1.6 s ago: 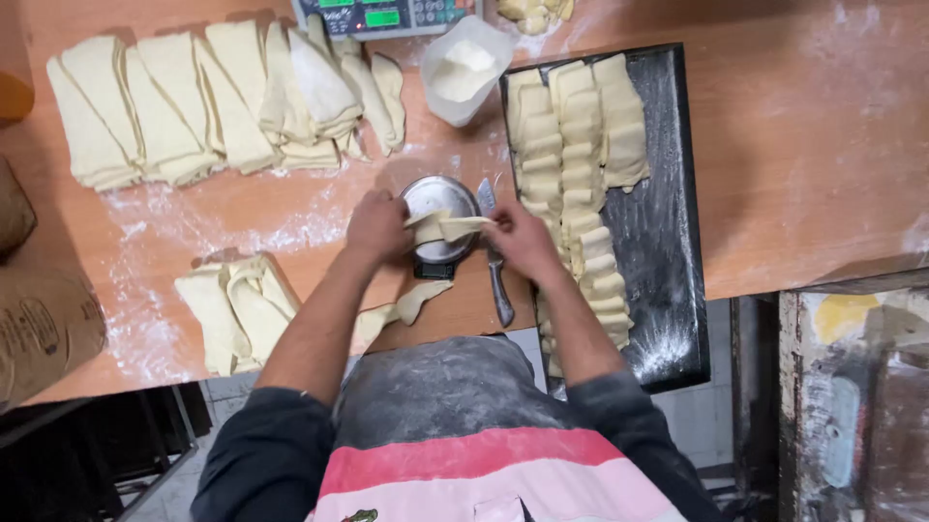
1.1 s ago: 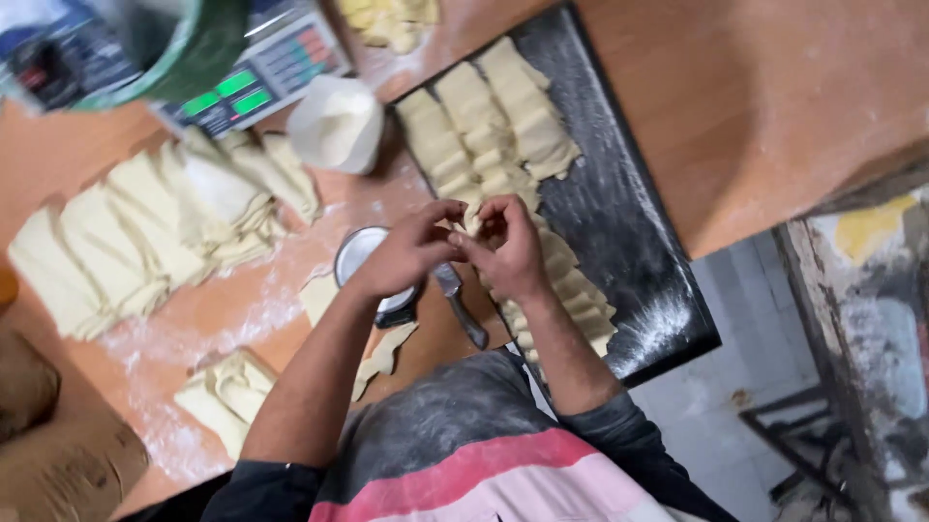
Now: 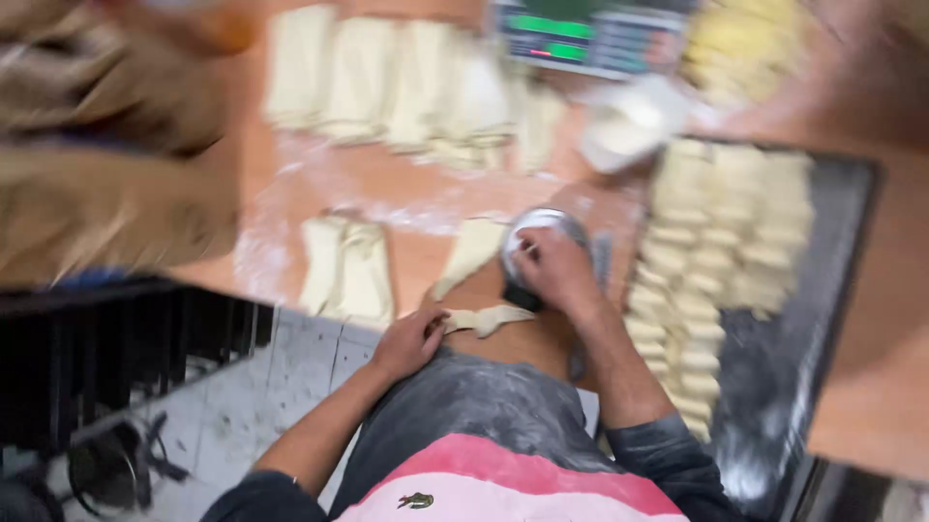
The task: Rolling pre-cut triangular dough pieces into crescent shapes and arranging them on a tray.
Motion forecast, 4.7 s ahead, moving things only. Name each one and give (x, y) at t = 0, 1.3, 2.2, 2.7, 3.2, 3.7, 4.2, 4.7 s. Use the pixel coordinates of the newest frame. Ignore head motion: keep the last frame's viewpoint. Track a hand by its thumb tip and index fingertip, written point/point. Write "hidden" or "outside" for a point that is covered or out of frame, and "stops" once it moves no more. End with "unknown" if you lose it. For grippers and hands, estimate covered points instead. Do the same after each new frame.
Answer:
kitchen knife: (597, 290) (597, 290) (597, 290) (597, 290) (586, 310) (511, 268) (517, 273) (595, 318)
dough triangle: hidden (414, 346) (534, 256) stops
left hand: (442, 328)/(444, 315) (391, 333)/(390, 329) (496, 263)/(478, 242) (455, 327)/(453, 313) (447, 296)/(452, 283) (481, 264)/(502, 238) (489, 268)/(491, 254) (414, 324)/(421, 313)
right hand: (520, 245)/(527, 229) (397, 357)/(399, 350) (564, 269)/(575, 259) (558, 342)/(590, 320) (544, 333)/(562, 334) (482, 291)/(494, 296) (488, 289)/(500, 291) (551, 344)/(588, 337)

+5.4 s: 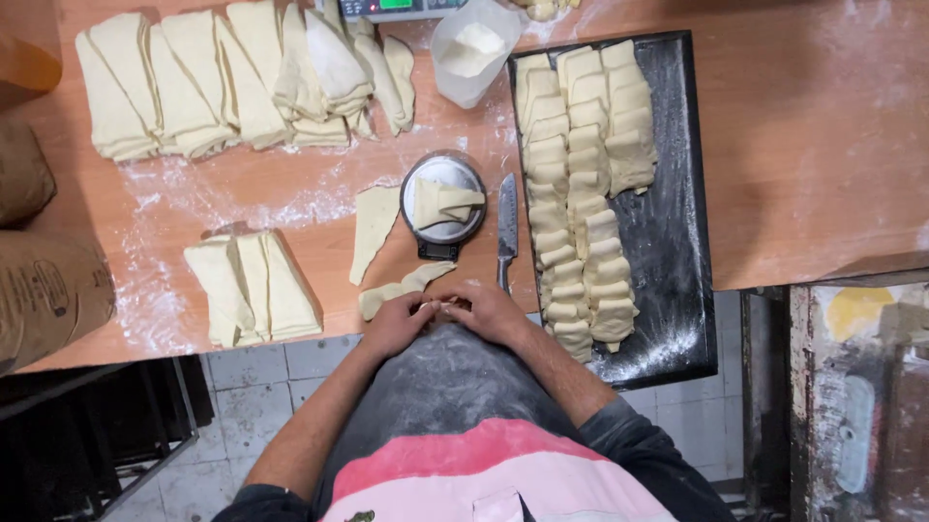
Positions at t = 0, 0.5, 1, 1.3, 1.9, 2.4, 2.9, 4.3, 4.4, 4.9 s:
dough triangle: (443, 203) (451, 199) (488, 219) (580, 230) (637, 177) stops
narrow dough triangle: hidden hidden hidden hidden hidden hidden hidden (214, 313) (216, 323) (370, 283)
left hand: (433, 309)/(432, 308) (423, 194)/(431, 163) (460, 213)/(469, 195) (574, 184)/(591, 169) (654, 153)/(681, 121) (441, 240)/(435, 210) (412, 264)/(399, 234) (174, 364)/(192, 357) (154, 344)/(172, 334) (305, 245)/(320, 261)
right hand: (447, 308)/(443, 293) (466, 205)/(481, 192) (533, 227)/(541, 221) (608, 223)/(621, 206) (728, 116)/(741, 113) outside outside (173, 347)/(160, 339) (183, 380)/(169, 367) (370, 299)/(374, 297)

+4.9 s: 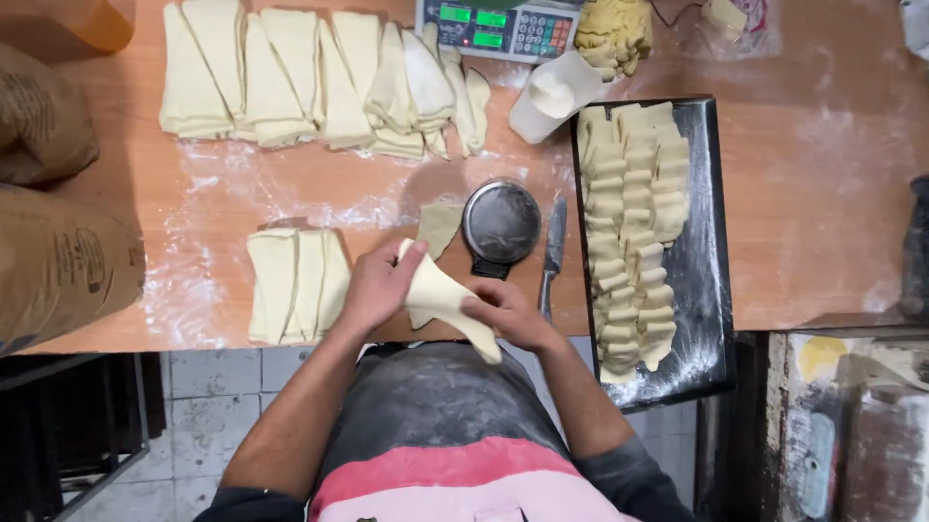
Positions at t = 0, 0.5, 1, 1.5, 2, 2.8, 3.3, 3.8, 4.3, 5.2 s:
narrow dough triangle: (440, 296) (419, 266) (374, 217) stops
dough triangle: hidden hidden hidden (269, 285) (253, 339) (452, 274) (493, 224) stops
ragged dough scrap strip: (467, 295) (467, 295) (467, 295) (467, 295) (467, 295) (467, 295) (467, 295) (467, 306) (453, 292) (448, 338)
left hand: (423, 251)/(423, 269) (441, 247)/(428, 261) (367, 288)/(372, 294) (301, 402)/(300, 397) (217, 363)/(231, 350) (411, 239)/(411, 257) (458, 228)/(440, 221) (471, 313)/(464, 295) (446, 297)/(447, 286) (463, 340)/(462, 332)
right hand: (464, 309)/(460, 308) (461, 305)/(450, 283) (430, 298)/(425, 287) (247, 285)/(238, 261) (250, 398)/(230, 387) (540, 272)/(549, 279) (542, 217)/(531, 217) (485, 306)/(482, 288) (474, 308)/(480, 299) (509, 247)/(508, 219)

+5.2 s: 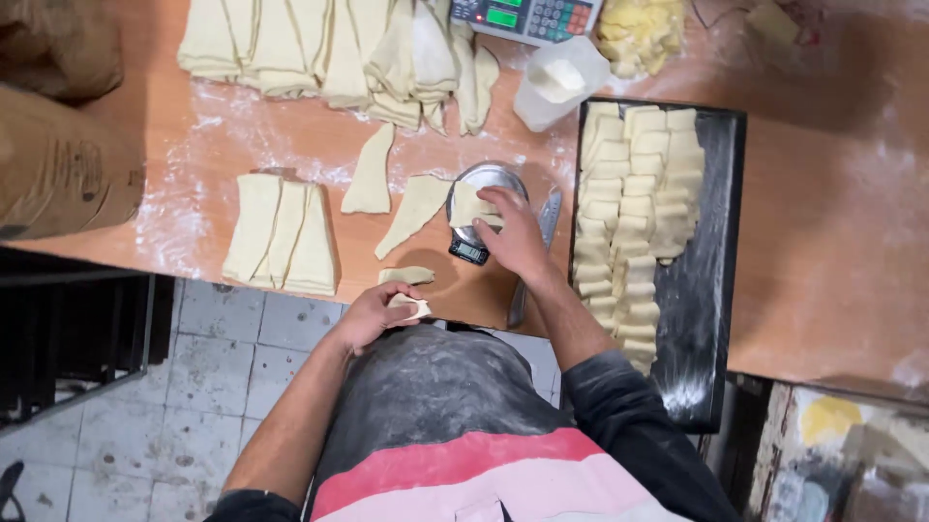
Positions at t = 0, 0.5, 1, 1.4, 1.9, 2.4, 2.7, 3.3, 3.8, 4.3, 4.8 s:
dough triangle: (473, 206) (473, 206) (473, 206) (473, 206) (473, 206) (473, 206) (473, 206) (473, 206) (508, 215) stops
ragged dough scrap strip: (409, 306) (453, 308) (460, 299) (435, 279) (429, 278) (447, 312) (443, 293) (458, 285) stops
left hand: (414, 308)/(417, 300) (459, 310)/(457, 300) (461, 300)/(458, 288) (424, 275)/(423, 260) (402, 255)/(407, 242) (421, 307)/(424, 303) (439, 294)/(439, 288) (461, 286)/(466, 272) (498, 208)/(497, 197) (470, 204)/(483, 193) (466, 178)/(475, 163)
right hand: (476, 222)/(482, 194) (472, 316)/(472, 297) (491, 305)/(490, 295) (489, 239)/(491, 231) (479, 213)/(489, 204) (436, 315)/(444, 306) (492, 282)/(495, 275) (512, 266)/(505, 252) (546, 241)/(552, 225) (545, 249)/(554, 243) (553, 242)/(559, 235)

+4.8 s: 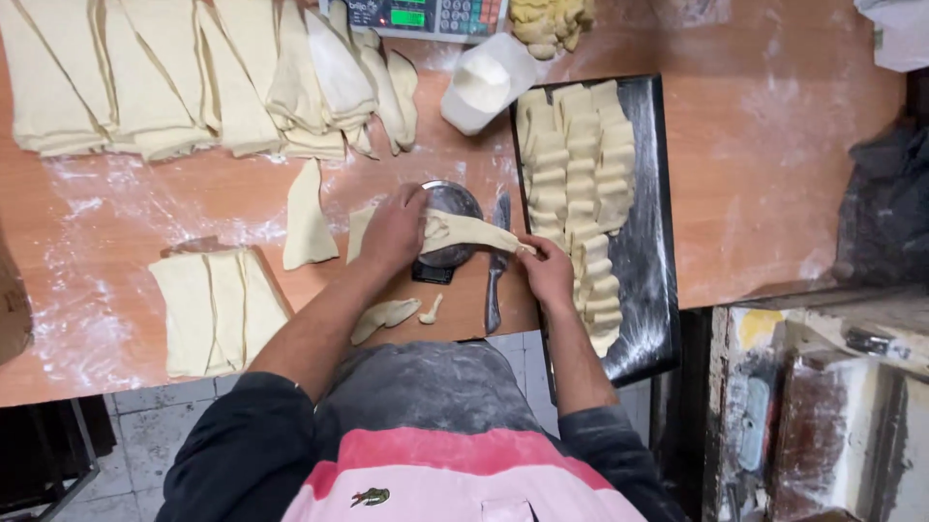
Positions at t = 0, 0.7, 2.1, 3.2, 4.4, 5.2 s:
dough triangle: (462, 231) (534, 283) (614, 227) stops
dough triangle: hidden hidden hidden (287, 306) (429, 221) (426, 220)
left hand: (422, 215)/(426, 195) (548, 250)/(553, 251) (286, 418)/(280, 403) (236, 362)/(234, 344) (407, 243)/(391, 241) (409, 336)/(405, 324)
right hand: (519, 250)/(521, 239) (556, 282)/(570, 270) (349, 259)/(344, 235) (270, 319)/(268, 309) (478, 225)/(482, 220) (466, 319)/(455, 305)

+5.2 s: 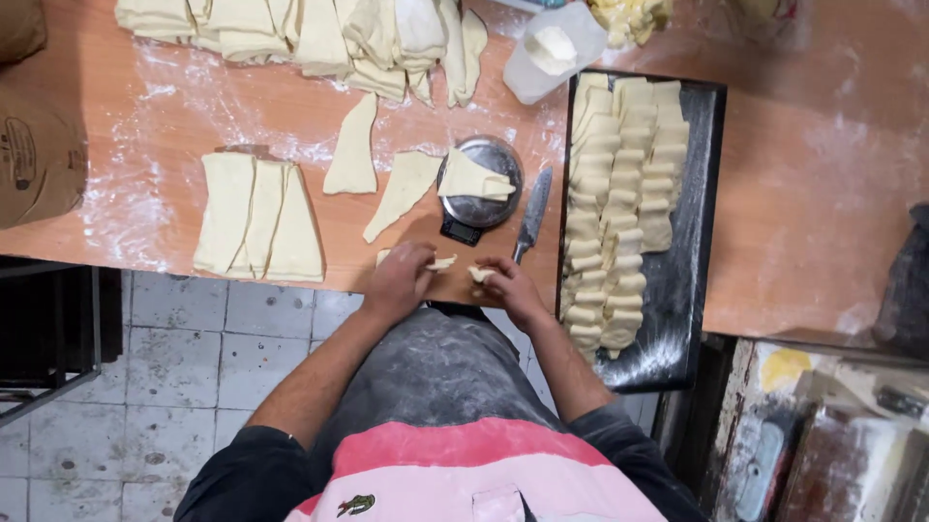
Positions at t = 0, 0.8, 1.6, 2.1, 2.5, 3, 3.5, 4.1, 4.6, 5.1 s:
ragged dough scrap strip: (441, 264) (418, 288) (426, 327) (455, 311) (473, 290) hidden hidden hidden hidden hidden
small dough offcut: (386, 258) (386, 258) (386, 258) (386, 258) (386, 258) (386, 258) (386, 258) (405, 258) (427, 259) (425, 283)
left hand: (431, 271)/(430, 257) (400, 298)/(404, 288) (437, 334)/(437, 327) (469, 315)/(457, 297) (482, 299)/(480, 286) (442, 257)/(439, 246) (371, 260)/(380, 258) (392, 251)/(397, 248) (421, 262)/(422, 249) (420, 277)/(434, 271)
right hand: (487, 278)/(479, 263) (404, 314)/(406, 296) (494, 188)/(497, 169) (481, 336)/(473, 308) (506, 316)/(503, 290) (486, 229)/(491, 216) (457, 280)/(456, 270) (494, 285)/(495, 276) (435, 266)/(438, 244) (469, 232)/(467, 222)

